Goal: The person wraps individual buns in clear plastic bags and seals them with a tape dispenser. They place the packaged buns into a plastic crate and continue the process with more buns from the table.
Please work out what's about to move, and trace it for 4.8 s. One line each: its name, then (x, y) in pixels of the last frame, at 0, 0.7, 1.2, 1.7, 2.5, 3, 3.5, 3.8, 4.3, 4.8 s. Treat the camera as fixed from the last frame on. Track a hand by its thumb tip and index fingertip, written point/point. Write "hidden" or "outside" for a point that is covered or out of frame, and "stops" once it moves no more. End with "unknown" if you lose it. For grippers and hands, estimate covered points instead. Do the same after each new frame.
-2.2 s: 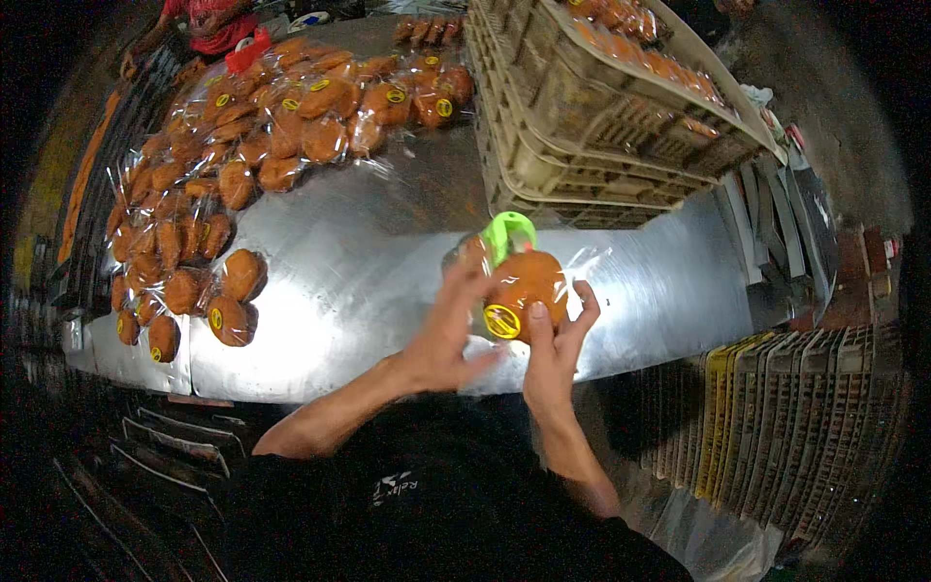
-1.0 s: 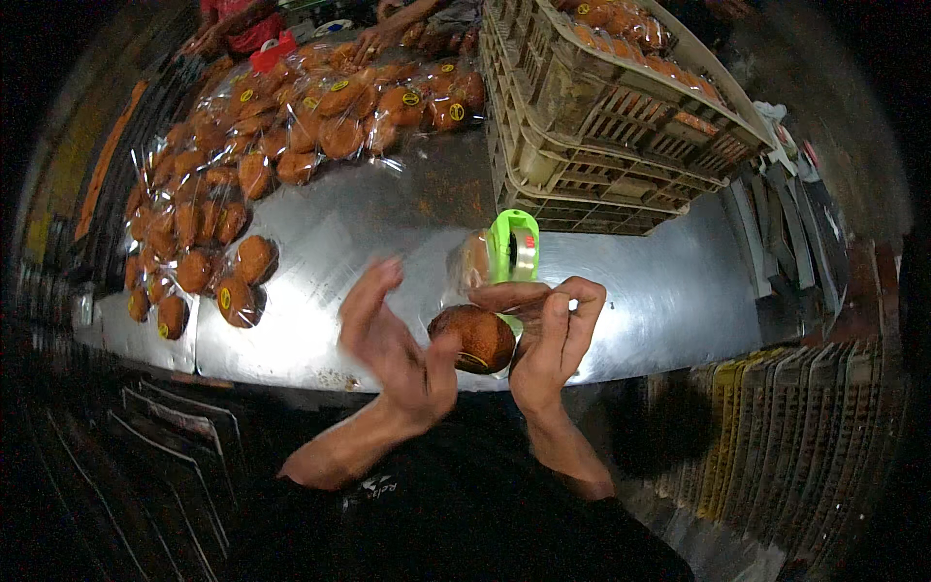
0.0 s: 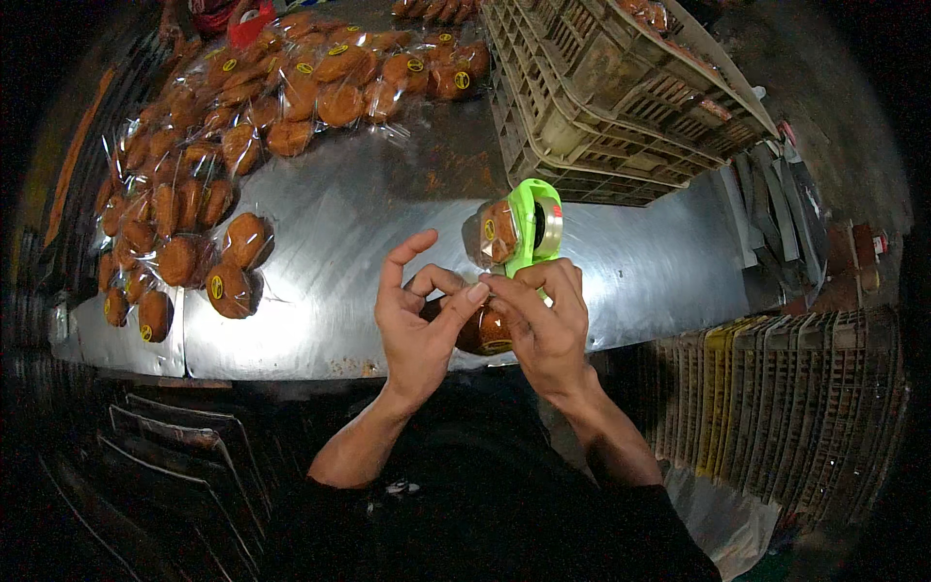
bun in clear bag: (480, 326) (519, 276) (473, 291) (470, 302) (477, 219) stops
bun in clear bag: (340, 105) (340, 105) (340, 105) (340, 105) (340, 105) (350, 144) (406, 215) (514, 256) (597, 290) (542, 283)
bun in clear bag: (298, 99) (298, 99) (298, 99) (298, 99) (298, 99) (313, 132) (328, 229) stops
left hand: (479, 292)/(449, 246) (505, 241)/(477, 250) (463, 259)/(438, 266) (464, 273)/(436, 282) (424, 192)/(400, 188) (356, 156)/(331, 158) (334, 224)/(341, 220) (480, 223)/(484, 221) (551, 222)/(542, 214) (511, 245)/(511, 250)
right hand: (497, 300)/(498, 293) (545, 264)/(547, 274) (535, 296)/(535, 313) (479, 290)/(495, 249) (540, 224)/(541, 217) (418, 199)/(426, 185) (410, 217)/(446, 182) (535, 237)/(535, 230) (640, 242)/(631, 240) (537, 275)/(551, 235)

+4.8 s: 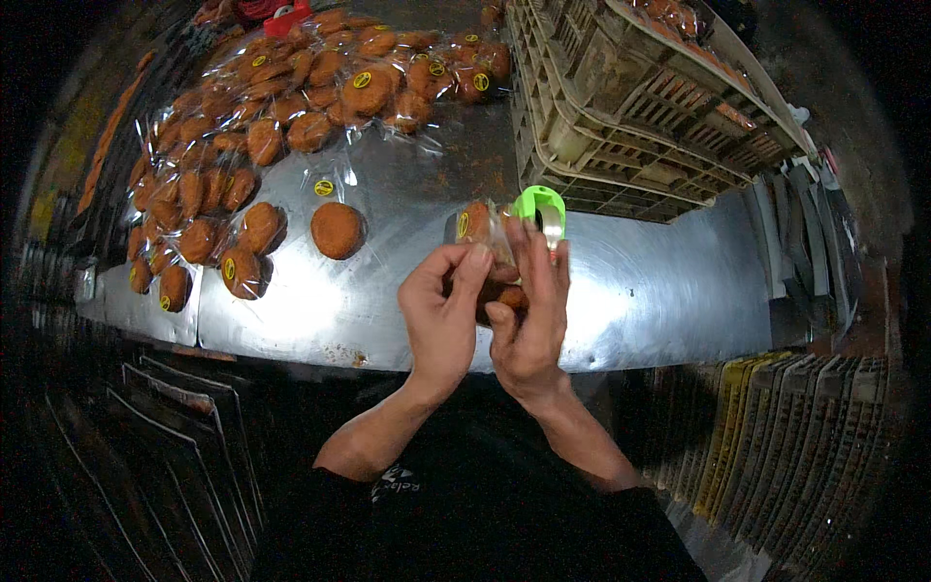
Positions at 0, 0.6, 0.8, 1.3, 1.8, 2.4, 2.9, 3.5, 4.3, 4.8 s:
bun in clear bag: (500, 297) (455, 322) (452, 292) (479, 301) (462, 294) (432, 259) (469, 230) (450, 228) stops
bun in clear bag: (336, 230) (336, 230) (336, 230) (336, 230) (336, 230) (336, 230) (332, 224) (419, 179) (510, 368) (570, 345)
left hand: (480, 254)/(485, 260) (446, 282)/(433, 256) (441, 258)/(430, 278) (460, 262)/(432, 264) (451, 255)/(428, 258) (421, 253)/(419, 230) (371, 252)/(329, 218) (324, 196)/(368, 185) (479, 253)/(480, 274) (528, 273)/(539, 280)
right hand: (500, 288)/(520, 246) (470, 292)/(467, 281) (466, 259)/(474, 269) (542, 266)/(542, 280) (484, 311)/(490, 308) (461, 258)/(470, 240) (386, 216)/(391, 205) (408, 217)/(449, 162) (597, 339)/(591, 330) (640, 304)/(644, 284)

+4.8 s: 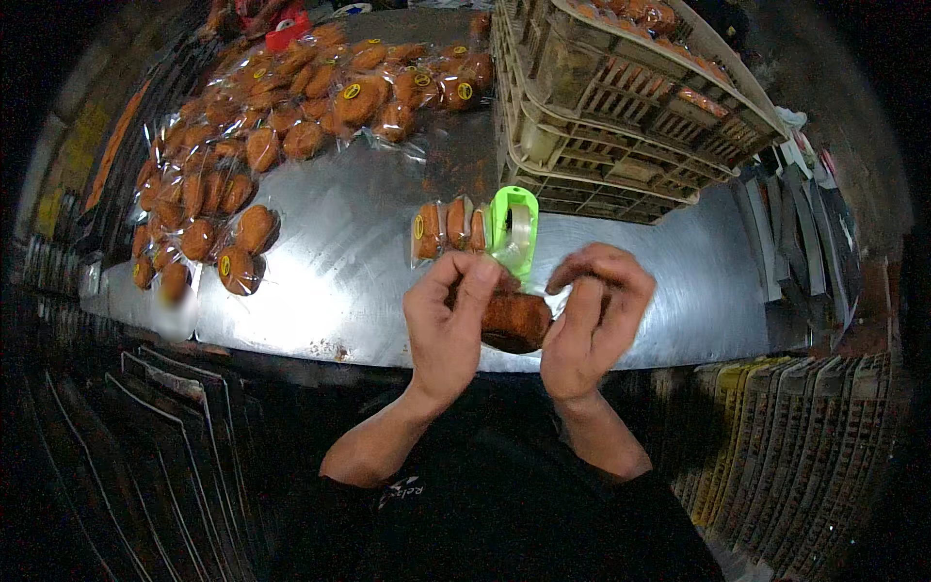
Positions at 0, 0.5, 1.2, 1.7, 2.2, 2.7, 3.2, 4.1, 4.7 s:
bun in clear bag: (512, 322) (445, 323) (415, 280) (428, 289) (417, 293) (394, 239) (379, 228) stops
bun in clear bag: (358, 99) (358, 99) (358, 99) (358, 99) (358, 99) (358, 99) (360, 94) (405, 242) (433, 315)
left hand: (479, 257)/(494, 267) (444, 287)/(440, 252) (388, 242)/(362, 249) (417, 258)/(391, 257) (414, 265)/(385, 266) (408, 239)/(403, 227) (381, 106)/(358, 80) (362, 173)/(395, 184) (385, 257)/(350, 232)
right hand: (590, 283)/(595, 265) (467, 299)/(469, 273) (485, 255)/(508, 236) (526, 276)/(532, 284) (430, 278)/(446, 255) (450, 243)/(460, 234) (434, 205)/(447, 197) (435, 264)/(462, 241) (508, 282)/(506, 282)

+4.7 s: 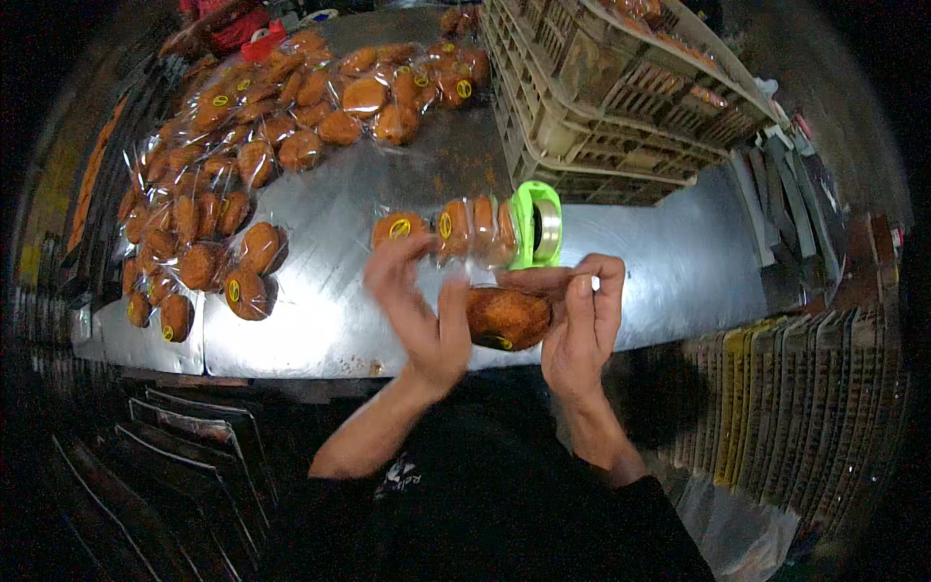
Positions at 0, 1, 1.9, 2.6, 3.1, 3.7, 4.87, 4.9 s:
bun in clear bag: (399, 233) (399, 233) (399, 233) (399, 233) (399, 239) (437, 223) stops
bun in clear bag: (506, 317) (497, 319) (480, 287) (441, 318) (321, 251) (413, 229) (411, 220) (411, 220)
bun in clear bag: (413, 86) (413, 86) (413, 86) (413, 86) (413, 86) (413, 86) (482, 301) (489, 302)
left hand: (464, 264)/(422, 241) (490, 285)/(464, 244) (453, 255)/(430, 259) (433, 282)/(401, 276) (336, 264)/(319, 244) (418, 253)/(413, 239) (413, 235)/(429, 236) (425, 243)/(436, 245)
right hand: (574, 277)/(568, 278) (509, 299)/(515, 285) (551, 255)/(555, 268) (448, 307)/(452, 290) (418, 261)/(407, 223) (430, 129)/(454, 125) (512, 265)/(518, 251) (528, 262)/(531, 251)

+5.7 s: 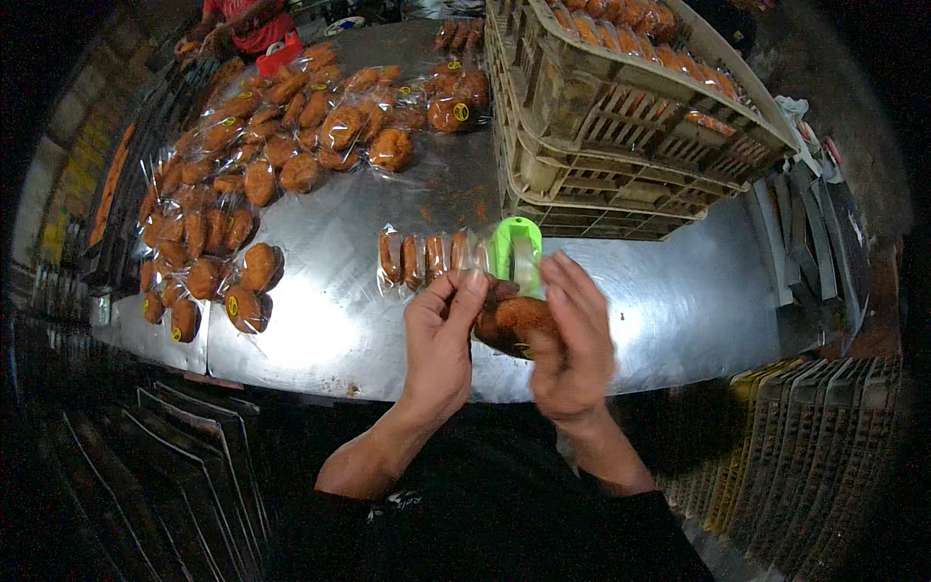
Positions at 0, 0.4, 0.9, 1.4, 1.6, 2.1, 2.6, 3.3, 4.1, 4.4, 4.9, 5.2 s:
bun in clear bag: (515, 326) (440, 358) (430, 302) (442, 305) (437, 312) (429, 326) (357, 297) (384, 283) (366, 271) stops
bun in clear bag: hidden hidden hidden hidden hidden (329, 186) (329, 186) (352, 157) (393, 356) (443, 384) (475, 349) (432, 354)
left hand: (480, 281)/(493, 284) (441, 327)/(431, 292) (432, 288)/(423, 298) (427, 272)/(400, 273) (422, 281)/(398, 281) (417, 300)/(395, 303) (348, 295)/(347, 269) (369, 276)/(372, 270) (383, 305)/(397, 295) (435, 304)/(442, 301) (457, 293)/(470, 298) (437, 332)/(430, 312)
right hand: (517, 321)/(544, 266) (462, 343)/(464, 326) (450, 282)/(456, 288) (523, 300)/(529, 310) (529, 288)/(536, 296) (434, 328)/(447, 320) (379, 306)/(388, 291) (346, 158)/(382, 130) (473, 328)/(478, 322) (541, 336)/(535, 326) (487, 344)/(518, 275) (465, 341)/(460, 311)

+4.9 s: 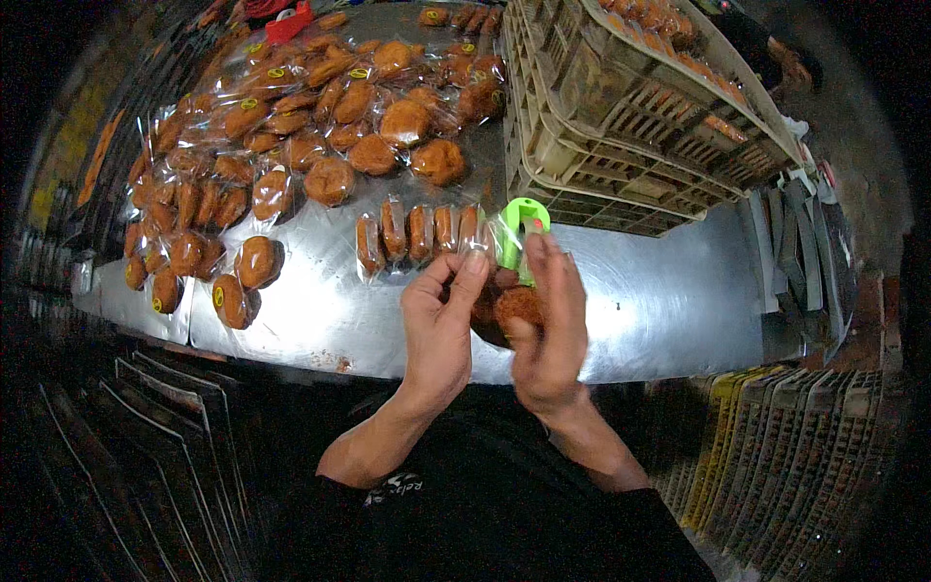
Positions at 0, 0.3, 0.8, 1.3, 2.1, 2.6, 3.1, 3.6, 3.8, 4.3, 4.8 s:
bun in clear bag: (509, 314) (458, 319) (429, 265) (440, 287) (405, 322) (332, 245) (349, 251) stops
bun in clear bag: (406, 122) (406, 122) (406, 122) (406, 122) (406, 122) (406, 122) (420, 108) (432, 280) (449, 317) (494, 375) (505, 349)
left hand: (478, 262)/(489, 269) (456, 300)/(451, 278) (437, 264)/(420, 274) (416, 253)/(387, 256) (408, 294)/(376, 297) (351, 252)/(334, 236) (327, 241)/(322, 243) (416, 233)/(413, 233) (395, 262)/(406, 278) (492, 349)/(481, 332) (505, 336)/(503, 317)
right hand: (513, 312)/(549, 246) (479, 313)/(481, 280) (463, 265)/(474, 266) (527, 284)/(532, 297) (424, 301)/(449, 270) (415, 183)/(430, 163) (409, 131)/(430, 104) (456, 269)/(466, 257) (536, 322)/(531, 326) (553, 340)/(548, 327) (519, 333)/(523, 312)

